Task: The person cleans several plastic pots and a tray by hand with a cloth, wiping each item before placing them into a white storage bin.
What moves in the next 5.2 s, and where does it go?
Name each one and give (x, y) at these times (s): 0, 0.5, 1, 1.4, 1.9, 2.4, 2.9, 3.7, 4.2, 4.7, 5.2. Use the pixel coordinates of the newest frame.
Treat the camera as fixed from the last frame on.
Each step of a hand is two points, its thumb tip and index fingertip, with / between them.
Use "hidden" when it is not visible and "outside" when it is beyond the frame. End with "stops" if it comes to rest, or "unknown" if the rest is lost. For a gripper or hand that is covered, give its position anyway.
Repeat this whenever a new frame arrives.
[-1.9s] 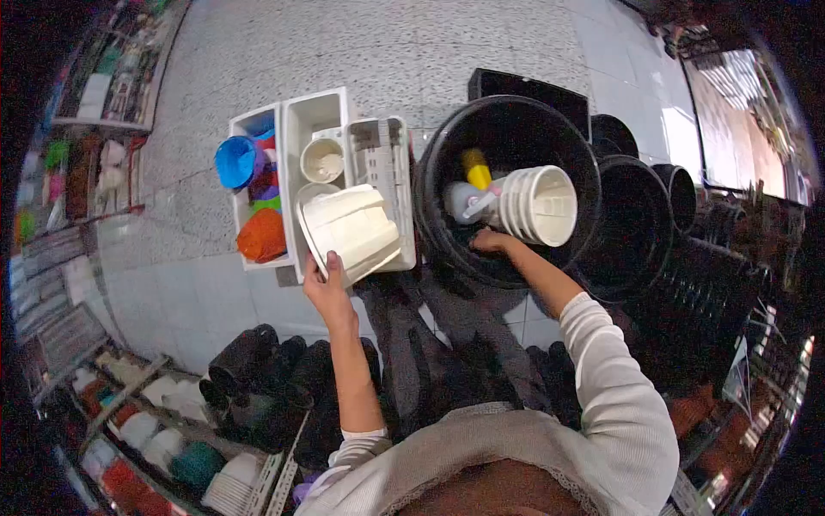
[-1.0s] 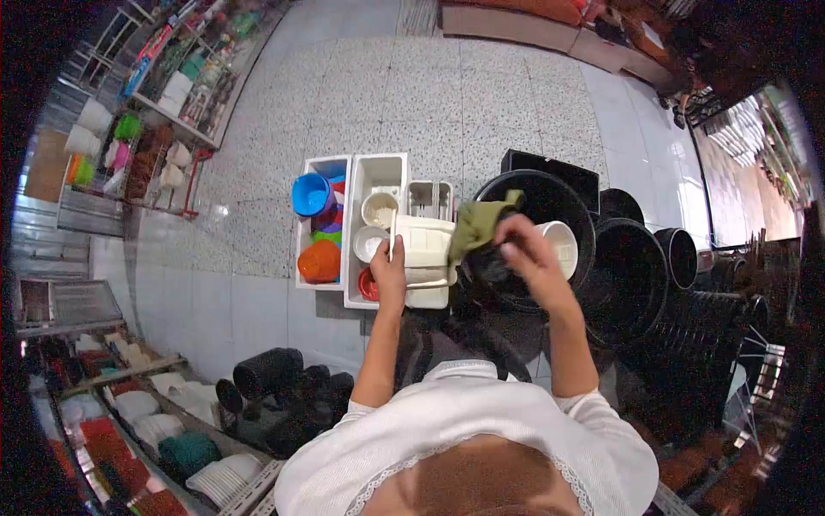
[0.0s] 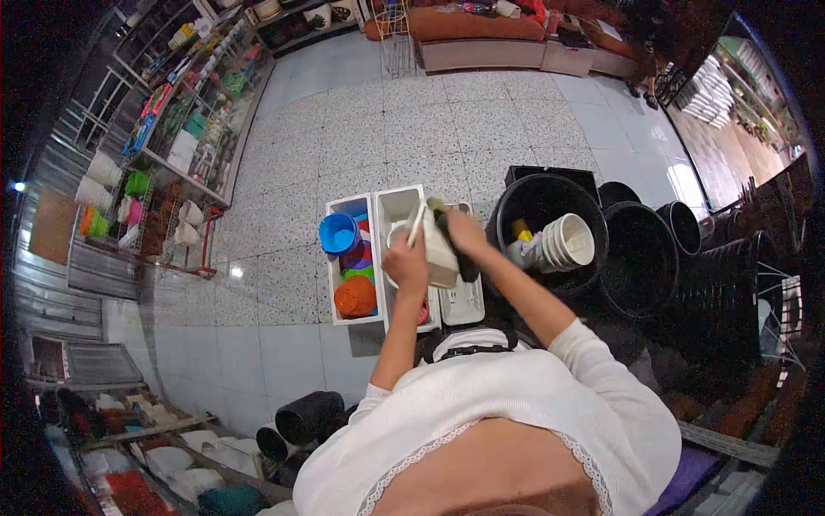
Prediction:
cream ribbed plastic pot: (434, 250) (435, 262) (439, 256) (413, 264) (412, 243) (424, 239) (432, 254) (448, 261) (451, 242) (446, 260) (478, 276)
green and dark gray cloth: (458, 246) (462, 245) (466, 227) (429, 249) (446, 247) (458, 248) (463, 254) (477, 238) (497, 274) (560, 243) (570, 264)
left hand: (422, 227)/(410, 233) (419, 236)/(409, 239) (415, 249)/(403, 256) (384, 239)/(393, 252) (398, 230)/(401, 246) (413, 231)/(415, 244) (427, 239)/(420, 250) (417, 238)/(423, 257) (392, 230)/(411, 233) (408, 250)/(420, 267) (454, 256)/(457, 269)
right hand: (443, 218)/(445, 212) (439, 213)/(437, 219) (442, 196)/(430, 206) (416, 209)/(415, 209) (441, 222)/(435, 224) (454, 223)/(460, 223) (451, 200)/(437, 215) (474, 201)/(449, 220) (493, 228)/(473, 228) (586, 233)/(580, 225) (520, 258)/(529, 226)

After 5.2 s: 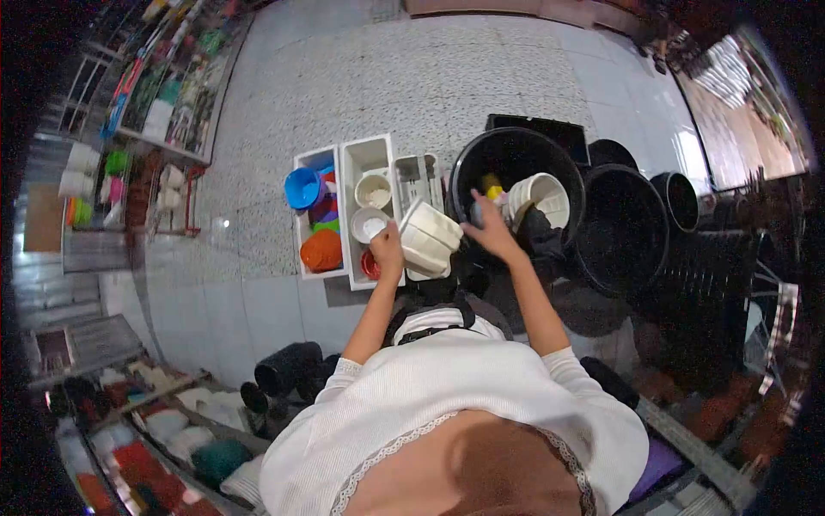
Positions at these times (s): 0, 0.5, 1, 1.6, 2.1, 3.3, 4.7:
cream ribbed plastic pot: (429, 239) (370, 264) (356, 176) (369, 188) stops
green and dark gray cloth: (539, 232) (539, 232) (539, 232) (539, 232) (539, 232) (590, 244) (530, 179)
cream ribbed plastic pot: (548, 200) (548, 200) (548, 200) (548, 200) (548, 200) (545, 206) (492, 170)
left hand: (391, 223)/(398, 235) (368, 259)/(362, 268) (319, 236)/(319, 237) (333, 248)/(335, 248) (345, 238)/(347, 240) (531, 212)/(528, 214) (508, 177)/(502, 181)
right hand: (464, 227)/(476, 191) (387, 236)/(392, 239) (363, 173)/(368, 165) (367, 196)/(376, 188) (384, 229)/(384, 219) (619, 244)/(620, 237) (523, 180)/(536, 161)

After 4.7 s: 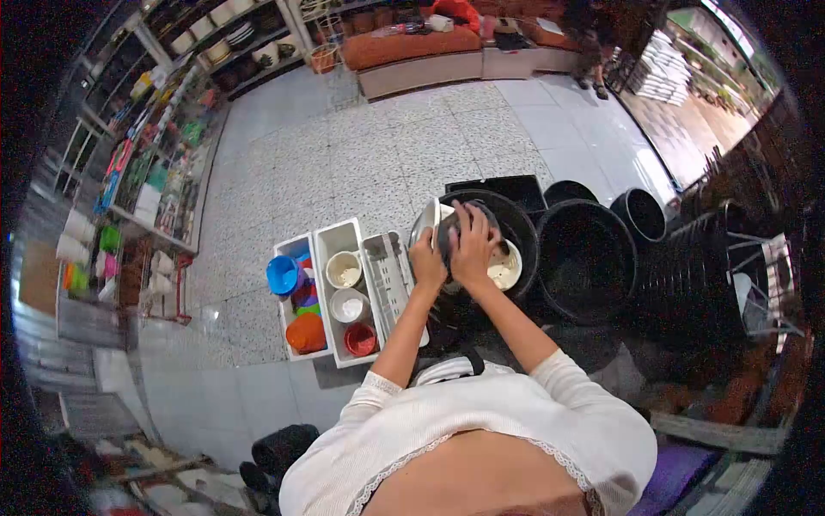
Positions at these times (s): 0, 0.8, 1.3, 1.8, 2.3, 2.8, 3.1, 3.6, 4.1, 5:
green and dark gray cloth: (467, 230) (395, 274) (392, 273) (390, 282) (403, 282) (410, 278) (404, 276) (390, 291) (385, 288) (379, 306)
cream ribbed plastic pot: (434, 230) (371, 294) (365, 296) (356, 304) (361, 303) (373, 297) (368, 286) (367, 283) (359, 297) (350, 293)
left hand: (439, 230)/(438, 235) (340, 252)/(347, 267) (337, 261)/(340, 272) (322, 275)/(330, 288) (326, 276)/(331, 289) (336, 266)/(343, 280) (342, 262)/(347, 278) (335, 262)/(342, 276) (327, 273)/(337, 288) (317, 286)/(326, 299)
right hand: (452, 230)/(460, 210) (364, 256)/(385, 235) (375, 252)/(388, 251) (365, 254)/(378, 255) (372, 251)/(377, 252) (385, 250)/(394, 248) (381, 261)/(389, 253) (368, 294)/(385, 259) (349, 289)/(369, 252) (358, 297)/(378, 265)

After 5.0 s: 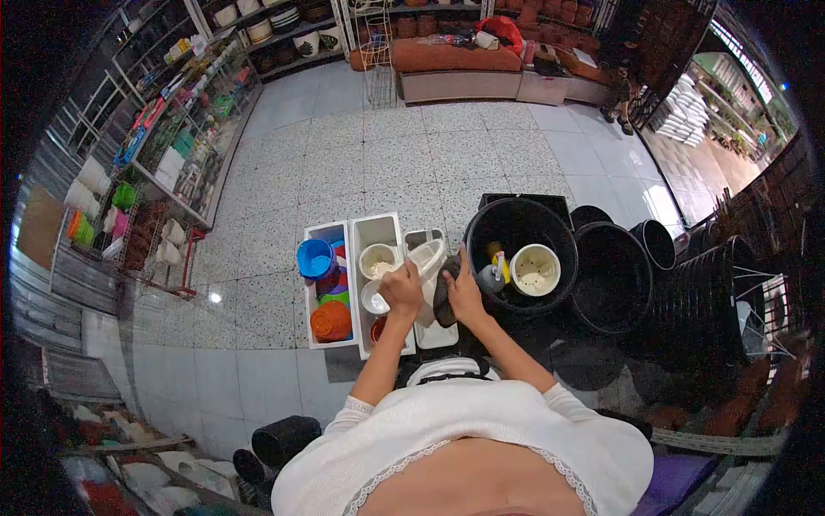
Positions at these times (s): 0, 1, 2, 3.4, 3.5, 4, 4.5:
green and dark gray cloth: (446, 292) (467, 273) (462, 285) (475, 264) (481, 267) (509, 263) (511, 284)
cream ribbed plastic pot: (427, 273) (444, 305) (430, 304) (442, 269) (442, 268) (468, 249) (489, 255)
left hand: (406, 259)/(408, 275) (411, 263)/(418, 281) (383, 262)/(402, 275) (379, 233)/(390, 259) (378, 235)/(394, 259) (449, 233)/(448, 250) (476, 239)/(472, 252)
right hand: (442, 276)/(465, 248) (457, 246)/(456, 260) (450, 250)/(452, 250) (484, 245)/(459, 250) (490, 248)/(464, 252) (518, 249)/(505, 243) (532, 268)/(524, 260)

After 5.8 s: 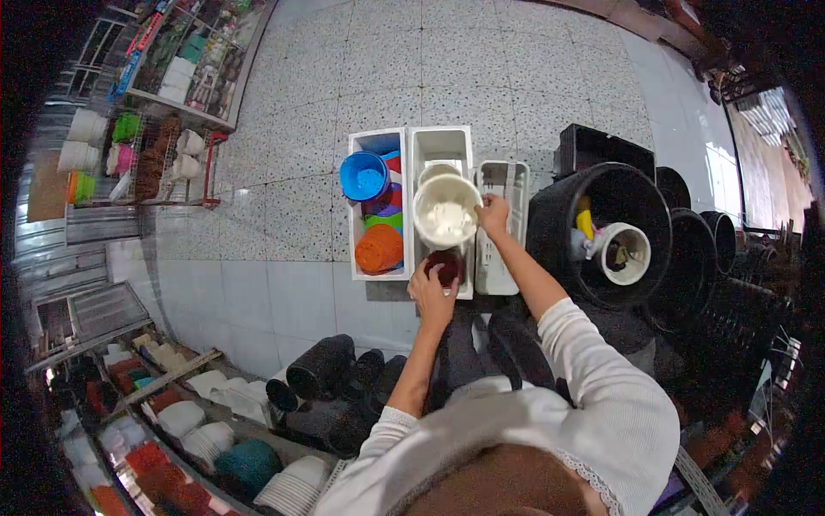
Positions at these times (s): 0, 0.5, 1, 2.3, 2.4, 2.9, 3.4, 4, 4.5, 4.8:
green and dark gray cloth: (620, 254) (620, 254) (620, 254) (620, 254) (618, 250) (637, 274) (679, 286) (677, 322) (641, 307) (625, 301)
cream ribbed plastic pot: (447, 212) (431, 177) (438, 178) stops
cream ribbed plastic pot: (625, 254) (625, 254) (625, 254) (625, 254) (625, 254) (626, 254) (621, 241) (622, 232) (646, 242) (635, 241)
stack of cream plastic pots: (602, 249) (602, 249) (602, 249) (602, 249) (602, 249) (610, 257) (620, 267) (633, 277) (650, 296) (642, 286)
left hand: (454, 281)/(440, 265) (406, 282)/(402, 275) (427, 277)/(423, 269) (464, 267)/(463, 266) (488, 263)/(487, 260) (620, 274)/(624, 270) (628, 267)/(630, 264) (655, 258)/(641, 250) (683, 275)/(668, 262) (675, 266)/(659, 260)
right hand: (476, 207)/(483, 198) (445, 219)/(457, 208) (440, 208)/(439, 189) (594, 249)/(599, 238) (626, 246)/(630, 239) (681, 285)/(684, 285) (737, 308)/(733, 308) (742, 324)/(734, 327) (674, 294)/(687, 274) (655, 282)/(670, 261)

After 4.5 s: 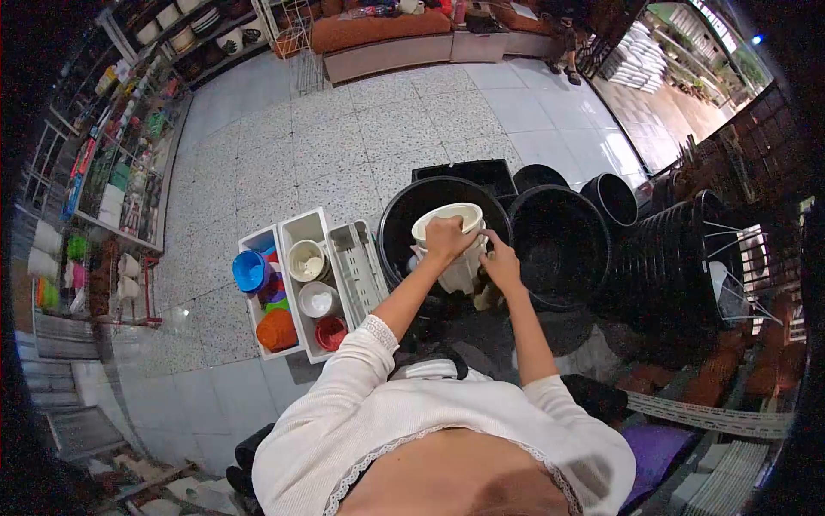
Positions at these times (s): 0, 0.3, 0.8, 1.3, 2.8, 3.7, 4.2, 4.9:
green and dark gray cloth: (489, 289) (479, 293) (486, 293) (479, 292) (378, 260) (374, 256) (401, 256) (370, 277)
cream ribbed plastic pot: (447, 227) (442, 232) (429, 244) (422, 244) (337, 256) (327, 263) (340, 278) (333, 289)
stack of cream plastic pots: (460, 268) (459, 266) (459, 261) (459, 251) (441, 248) stops
left hand: (478, 231)/(458, 229) (474, 229)/(457, 234) (456, 235)/(445, 242) (451, 237)/(440, 235) (327, 261)/(336, 268) (294, 258)/(300, 271) (275, 265)/(290, 283) (285, 257)/(294, 271)
right hand: (482, 254)/(484, 229) (474, 257)/(476, 229) (462, 270)/(468, 237) (459, 261)/(471, 246) (356, 235)/(364, 231) (320, 263)/(336, 250) (372, 231)/(356, 230) (303, 236)/(323, 241)

